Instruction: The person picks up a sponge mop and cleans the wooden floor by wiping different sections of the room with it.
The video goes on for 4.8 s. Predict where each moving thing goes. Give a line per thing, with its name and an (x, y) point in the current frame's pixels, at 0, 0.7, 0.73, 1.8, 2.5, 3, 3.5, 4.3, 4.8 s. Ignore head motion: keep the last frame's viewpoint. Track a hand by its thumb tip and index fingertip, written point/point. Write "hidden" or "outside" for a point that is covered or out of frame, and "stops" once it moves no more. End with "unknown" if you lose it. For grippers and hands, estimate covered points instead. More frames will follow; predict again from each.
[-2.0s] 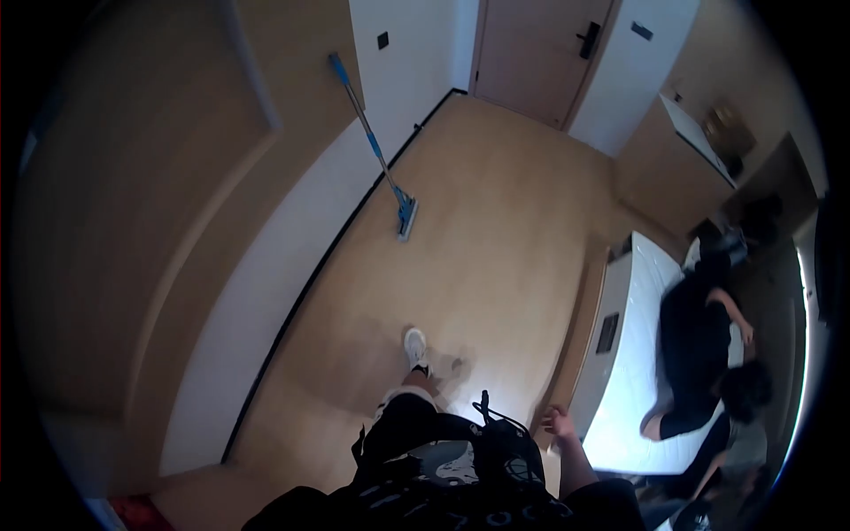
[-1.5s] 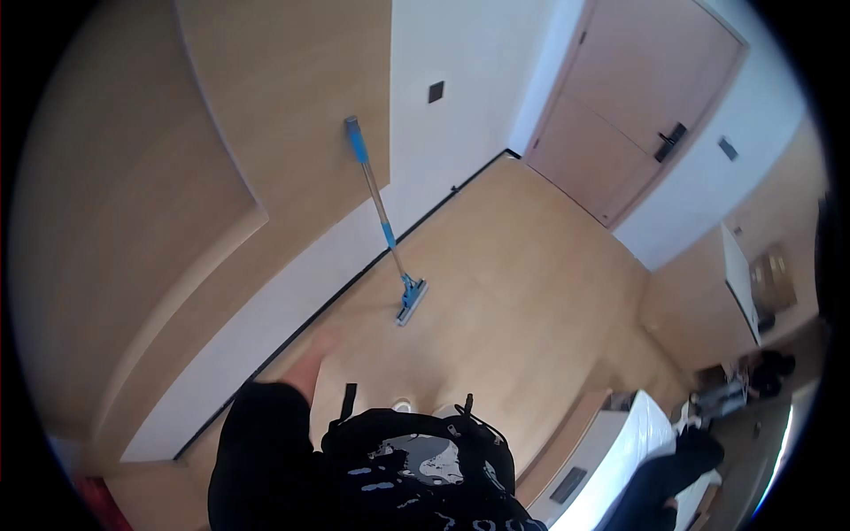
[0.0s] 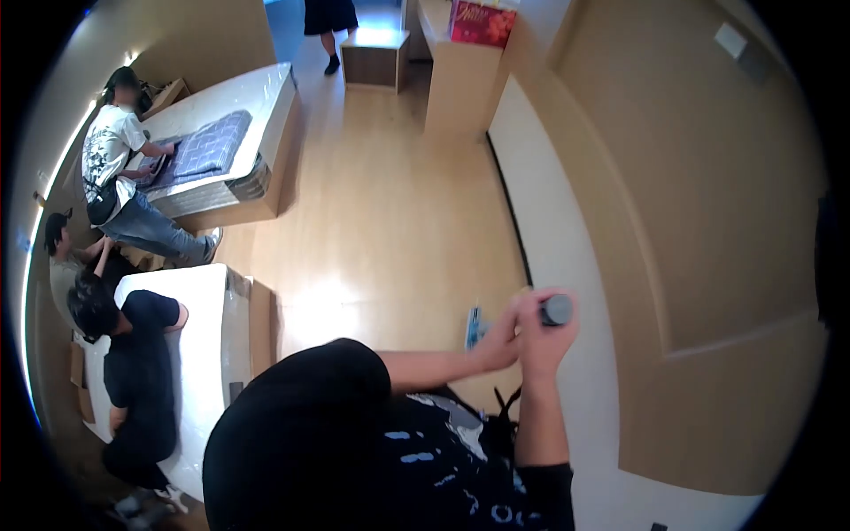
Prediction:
blue sponge mop with metal handle: (502, 332) (383, 234) (381, 226) (358, 75) (358, 71) (330, 103) (309, 96) (340, 93) (305, 88)
left hand: (534, 337)/(533, 309) (387, 197)/(387, 199) (385, 188)/(384, 189) (360, 53)/(358, 54) (351, 54)/(351, 55) (316, 78)/(320, 77) (295, 77)/(297, 77) (324, 72)/(326, 75) (291, 67)/(296, 70)
right hand: (517, 309)/(541, 291) (360, 136)/(373, 133) (358, 123)/(371, 120) (335, 7)/(338, 7) (326, 11)/(328, 14) (284, 63)/(291, 70) (267, 51)/(269, 55) (291, 50)/(296, 52) (263, 43)/(268, 47)

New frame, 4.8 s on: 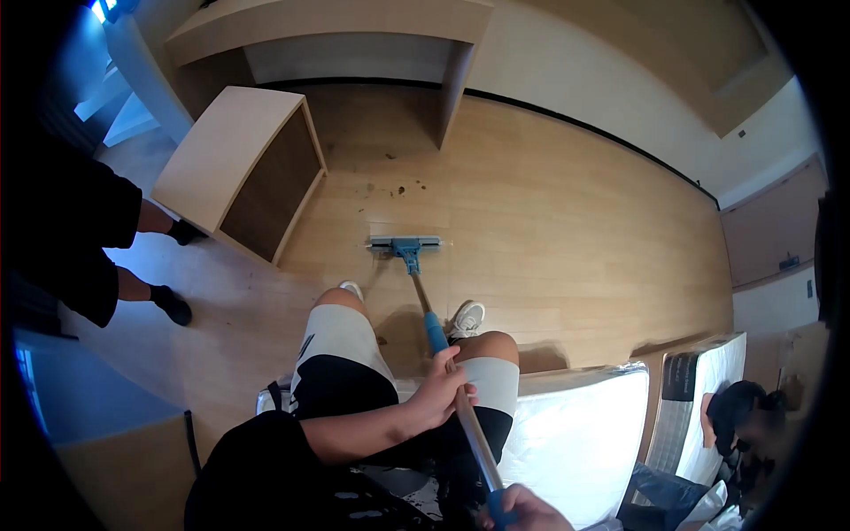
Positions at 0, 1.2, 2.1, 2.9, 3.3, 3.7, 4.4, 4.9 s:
blue sponge mop with metal handle: (437, 337) (394, 290) (418, 306) (408, 294) (408, 292) (405, 311) (417, 328) (439, 332)
left hand: (469, 374)/(460, 354) (412, 302)/(410, 296) (433, 333)/(426, 325) (417, 329)/(416, 310) (433, 355)/(435, 352) (441, 392)/(420, 389) (414, 327)/(426, 338) (440, 332)/(437, 339)
right hand: outside/(505, 502) (400, 393)/(404, 382) (430, 438)/(433, 407) (439, 459)/(427, 417) (420, 440)/(427, 436) (415, 513)/(420, 506) (423, 515)/(429, 508) (466, 493)/(479, 457)

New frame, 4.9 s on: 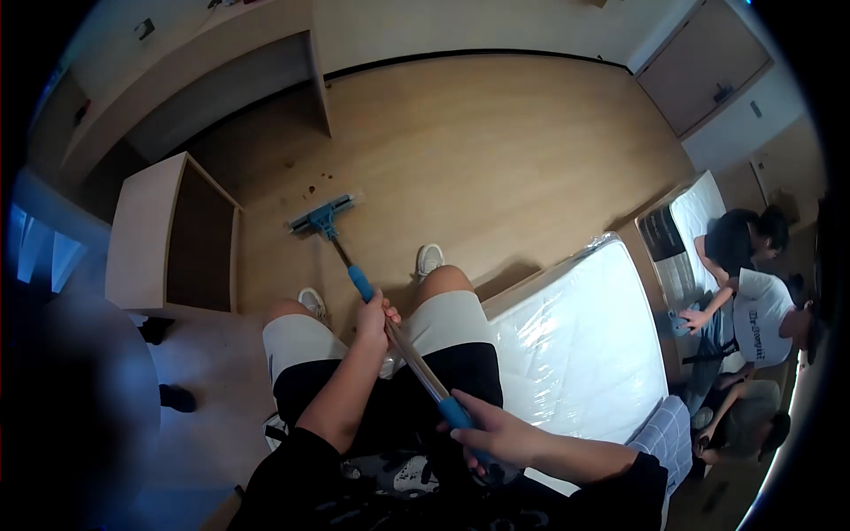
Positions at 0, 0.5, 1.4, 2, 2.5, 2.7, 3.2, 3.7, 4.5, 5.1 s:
blue sponge mop with metal handle: (363, 285) (322, 233) (353, 260) (334, 210) (331, 145) (331, 123) (353, 101) (503, 72) (527, 65) (467, 34)
left hand: (378, 289)/(379, 297) (336, 247)/(336, 253) (365, 276)/(364, 281) (338, 232)/(336, 234) (328, 191)/(327, 193) (334, 173)/(334, 176) (381, 167)/(377, 169) (498, 123)/(492, 124) (532, 100)/(505, 98) (455, 56)/(445, 58)
right hand: (453, 432)/(457, 389) (359, 347)/(367, 322) (426, 401)/(425, 365) (367, 319)/(372, 297) (340, 178)/(356, 191) (346, 112)/(362, 143) (427, 19)/(431, 79) (543, 46)/(538, 88) (571, 14)/(570, 53) outside/(457, 18)

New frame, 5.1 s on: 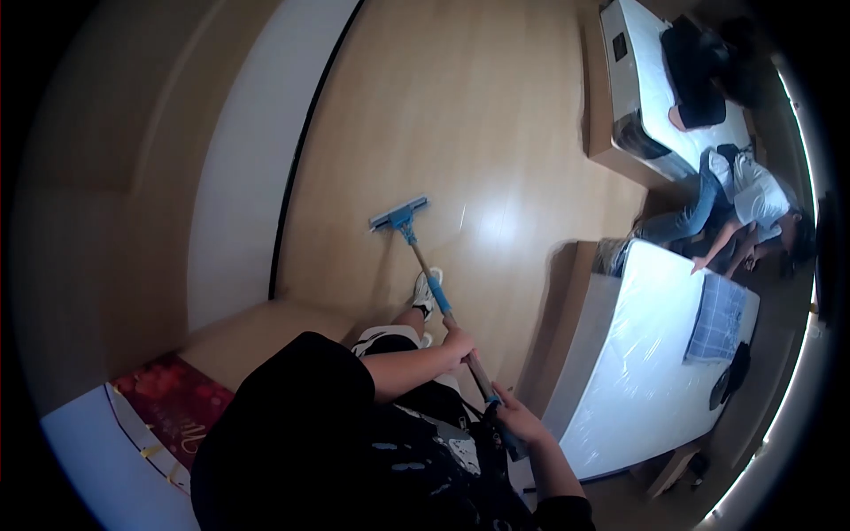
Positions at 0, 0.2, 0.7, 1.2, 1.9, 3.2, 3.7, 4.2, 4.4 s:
blue sponge mop with metal handle: (440, 296) (432, 320) (378, 332) (360, 238) (337, 92) (390, 3) outside outside outside
left hand: (469, 339)/(443, 320) (461, 358)/(437, 339) (409, 364)/(388, 344) (380, 283)/(365, 259) (350, 136)/(346, 134) (385, 39)/(385, 40) (392, 27)/(388, 29) (395, 23)/(394, 42) (394, 28)/(395, 46)
right hand: (491, 410)/(489, 388) (476, 436)/(471, 429) (402, 450)/(402, 442) (360, 358)/(362, 356) (295, 148)/(295, 159) (362, 4)/(363, 11) outside/(370, 2) outside outside

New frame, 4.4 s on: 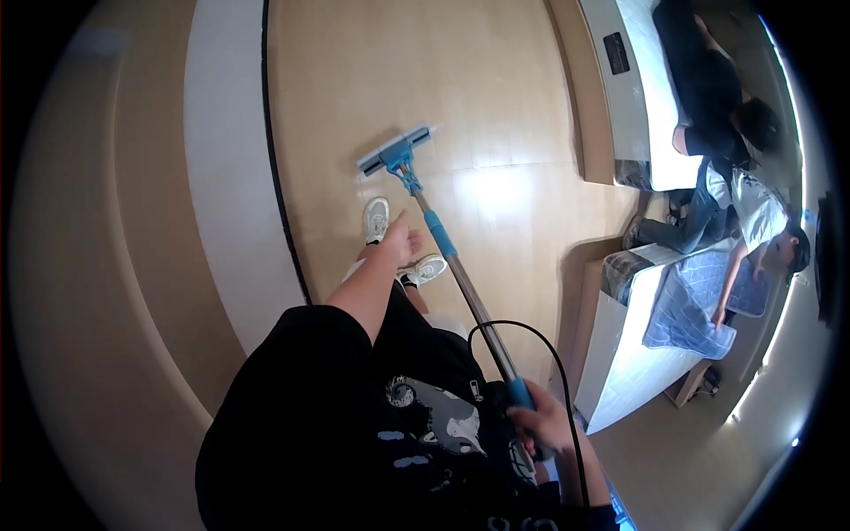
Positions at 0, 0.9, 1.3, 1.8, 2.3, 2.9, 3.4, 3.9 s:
blue sponge mop with metal handle: (441, 235) (474, 372) (471, 386) (479, 405) (495, 444) (504, 422) (510, 436) (492, 392)
left hand: (406, 209)/(414, 226) (443, 277)/(454, 288) (468, 317)/(459, 315) (476, 337)/(468, 327) (508, 398)/(505, 397) (522, 369)/(515, 349) (529, 388)/(527, 365) (502, 344)/(495, 351)
right hand: (510, 415)/(510, 400) (512, 496)/(521, 474) (509, 497)/(512, 476) (521, 501)/(525, 481) (493, 478)/(481, 459) (498, 472)/(494, 451) (501, 454)/(503, 451) (486, 423)/(486, 415)

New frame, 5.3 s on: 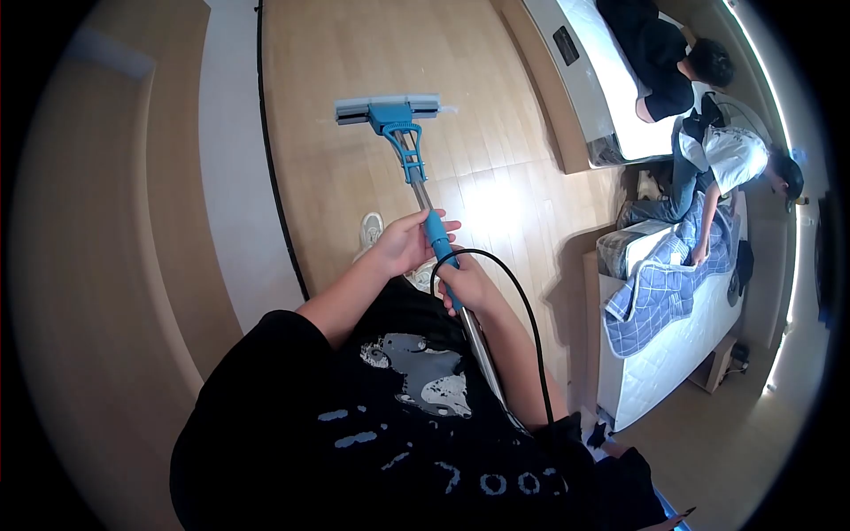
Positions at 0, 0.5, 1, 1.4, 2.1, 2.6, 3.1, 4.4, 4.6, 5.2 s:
blue sponge mop with metal handle: (442, 252) (446, 256) (439, 274) (439, 272) (436, 292) (449, 295) (457, 294) (386, 241) (375, 221) (313, 304)
left hand: (429, 210)/(448, 213) (429, 213)/(442, 221) (399, 155)/(408, 168) (400, 154)/(410, 167) (427, 252)/(441, 261) (447, 251)/(451, 258) (454, 257)/(460, 262) (399, 232)/(401, 225) (383, 211)/(386, 204) (332, 293)/(327, 284)
right hand: (440, 270)/(439, 265) (442, 254)/(441, 243) (436, 280)/(436, 270) (435, 278)/(438, 266) (427, 308)/(430, 301) (438, 310)/(440, 313) (444, 308)/(445, 313) (379, 267)/(387, 263) (359, 243)/(366, 250) (291, 331)/(296, 335)

